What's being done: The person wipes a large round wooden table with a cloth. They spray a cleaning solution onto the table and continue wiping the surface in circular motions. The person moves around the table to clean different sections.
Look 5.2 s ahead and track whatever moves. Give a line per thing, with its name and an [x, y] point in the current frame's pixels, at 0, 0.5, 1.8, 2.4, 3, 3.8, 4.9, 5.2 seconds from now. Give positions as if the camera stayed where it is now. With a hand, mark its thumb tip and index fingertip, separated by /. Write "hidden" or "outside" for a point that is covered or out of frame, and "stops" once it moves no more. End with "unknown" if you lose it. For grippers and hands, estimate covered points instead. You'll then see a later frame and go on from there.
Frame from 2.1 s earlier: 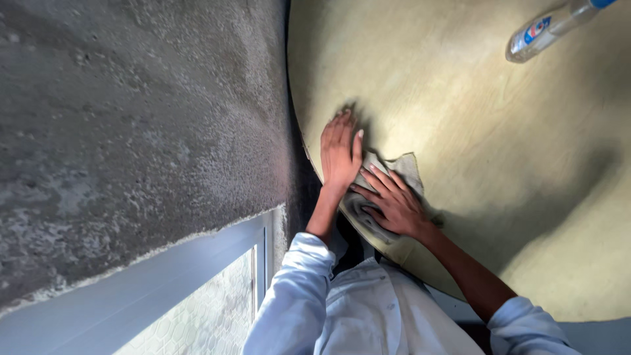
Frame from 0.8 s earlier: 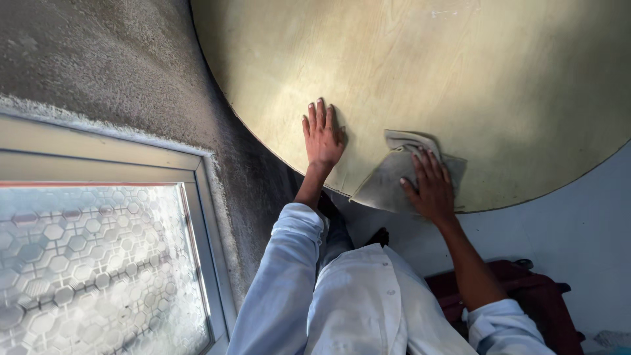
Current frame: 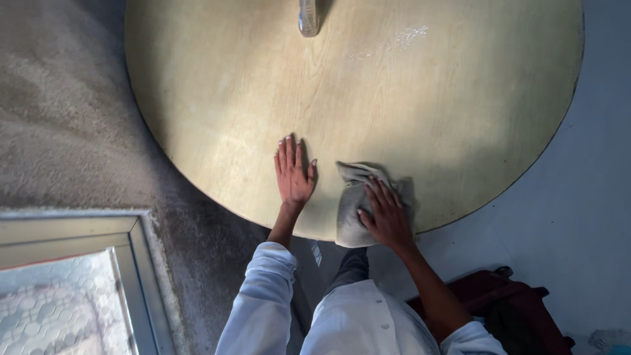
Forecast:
grey cleaning cloth: [371, 205] [437, 139] [406, 42] [493, 85] [462, 154] [473, 32] [529, 105] [516, 77]
left hand: [313, 161]/[296, 140] [352, 114]/[337, 93] [350, 114]/[329, 101] [374, 121]/[351, 104] [431, 149]/[417, 128] [484, 31]/[472, 11] [506, 110]/[490, 90] [494, 76]/[473, 58]
right hand: [361, 211]/[368, 184] [428, 129]/[450, 107] [393, 43]/[391, 17] [479, 90]/[486, 66] [444, 171]/[443, 147] [455, 55]/[455, 32] [511, 119]/[511, 96] [496, 88]/[497, 63]

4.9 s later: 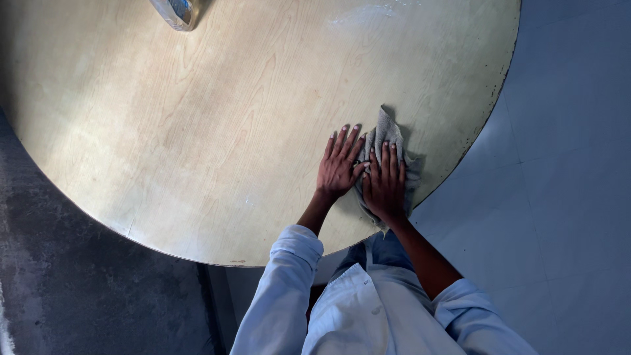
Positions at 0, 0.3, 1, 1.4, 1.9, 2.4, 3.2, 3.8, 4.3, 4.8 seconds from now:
grey cleaning cloth: [387, 166] [389, 129] [441, 66] [432, 115] [386, 56] [407, 6] [432, 60] [415, 4] [457, 15] [412, 44]
left hand: [368, 163]/[362, 135] [366, 122]/[351, 96] [396, 96]/[374, 72] [398, 112]/[378, 84] [355, 71]/[337, 49] [370, 57]/[333, 46] [381, 61]/[345, 47] stops
right hand: [367, 174]/[374, 151] [367, 136]/[375, 108] [431, 73]/[441, 43] [414, 127]/[424, 100] [368, 74]/[363, 40] [393, 16]/outside [413, 78]/[407, 54] [403, 9]/outside [455, 32]/[455, 4] [405, 67]/[394, 44]

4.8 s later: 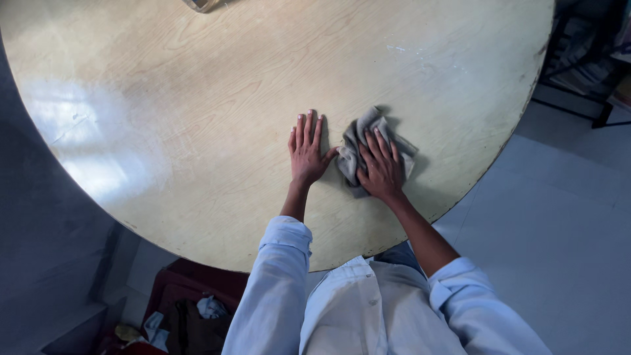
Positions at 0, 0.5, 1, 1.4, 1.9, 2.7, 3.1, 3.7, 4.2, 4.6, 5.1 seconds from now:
grey cleaning cloth: [374, 152] [389, 74] [440, 96] [418, 121] [457, 27] [467, 105] [440, 74] [443, 128] [445, 99] [444, 135] [449, 98]
left hand: [341, 148]/[320, 115] [345, 146]/[321, 115] [349, 146]/[327, 116] [383, 126]/[383, 94] [393, 111]/[379, 86] stops
right hand: [357, 166]/[361, 141] [379, 86]/[375, 59] [430, 113]/[435, 90] [402, 138]/[404, 121] [448, 32]/[447, 2] [457, 126]/[459, 110] [434, 81]/[437, 62] [437, 154]/[437, 137] [449, 111]/[452, 84] [438, 162]/[445, 137] [458, 110]/[466, 85]

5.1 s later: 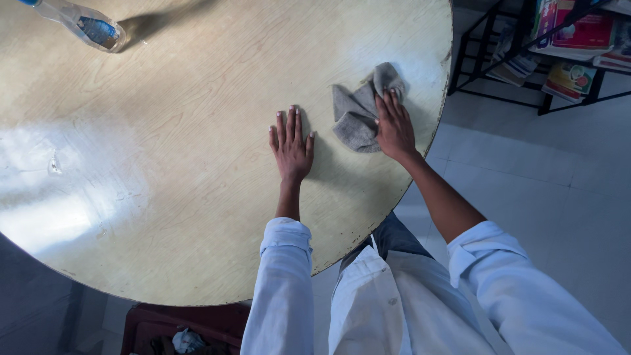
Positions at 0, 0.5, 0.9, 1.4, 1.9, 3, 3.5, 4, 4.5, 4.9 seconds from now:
grey cleaning cloth: [368, 110] [357, 144] [341, 84] [396, 87] [362, 67] [385, 15] [390, 94] [353, 53] [340, 118] [253, 130]
left hand: [311, 133]/[296, 110] [311, 132]/[295, 109] [312, 131]/[296, 107] [324, 122]/[297, 107] [325, 124]/[299, 109] [338, 125]/[304, 113] [339, 125]/[306, 113] [311, 138]/[280, 130] [272, 166]/[239, 169] [265, 170]/[238, 168]
right hand: [378, 121]/[381, 97] [354, 166]/[350, 143] [337, 108]/[326, 84] [403, 111]/[393, 93] [368, 73]/[352, 60] [391, 32]/[383, 11] [394, 114]/[382, 100] [359, 65]/[342, 48] [348, 137]/[325, 131] [261, 143]/[234, 150]

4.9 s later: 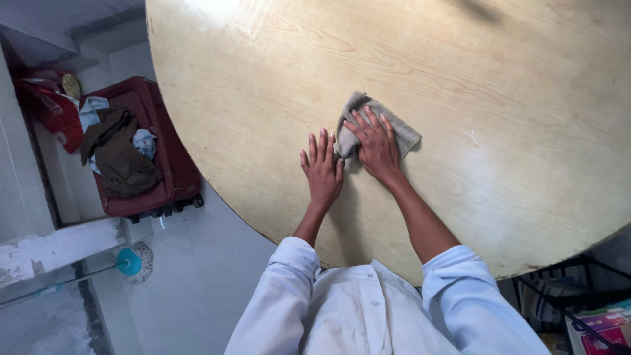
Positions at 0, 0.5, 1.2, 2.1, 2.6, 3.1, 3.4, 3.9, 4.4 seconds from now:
grey cleaning cloth: [374, 129] [425, 67] [453, 188] [497, 202] [544, 194] [515, 185] [533, 213] [591, 168] [573, 180]
left hand: [342, 159]/[332, 134] [343, 155]/[332, 132] [358, 160]/[347, 135] [447, 199]/[449, 163] [458, 197]/[450, 163] [457, 198]/[451, 164] [477, 208]/[482, 172] [491, 207]/[492, 171] [519, 204]/[515, 164]
right hand: [365, 143]/[346, 122] [426, 81]/[415, 49] [435, 200]/[445, 178] [485, 219]/[481, 193] [531, 213]/[538, 187] [516, 204]/[512, 175] [522, 238]/[534, 220] [597, 185]/[597, 154] [575, 190]/[553, 171]

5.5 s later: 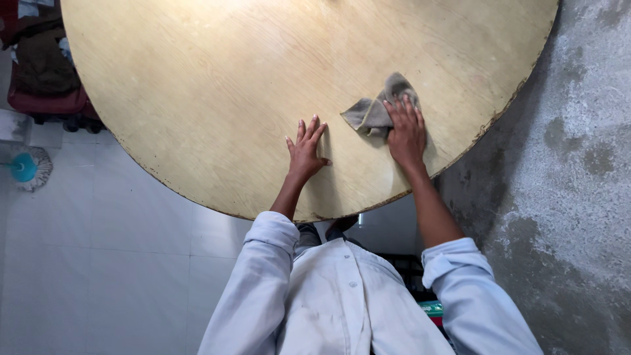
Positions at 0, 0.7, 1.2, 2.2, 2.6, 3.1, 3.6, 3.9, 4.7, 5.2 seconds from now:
grey cleaning cloth: [385, 110] [360, 90] [358, 107] [342, 58] outside [312, 19] outside [311, 5] outside outside
left hand: [329, 167]/[325, 124] [326, 158]/[312, 105] [317, 120]/[294, 62] [317, 119]/[293, 58] [319, 100]/[291, 60] [289, 52]/[265, 34] [286, 41]/[263, 30] [285, 41]/[262, 30] [272, 22]/[250, 9] [271, 22]/[249, 10]
right hand: [398, 128]/[388, 102] [369, 104]/[353, 79] [353, 128]/[342, 100] [348, 74]/[328, 54] outside [313, 39]/[292, 18] outside [312, 26]/outside [287, 8]/outside outside

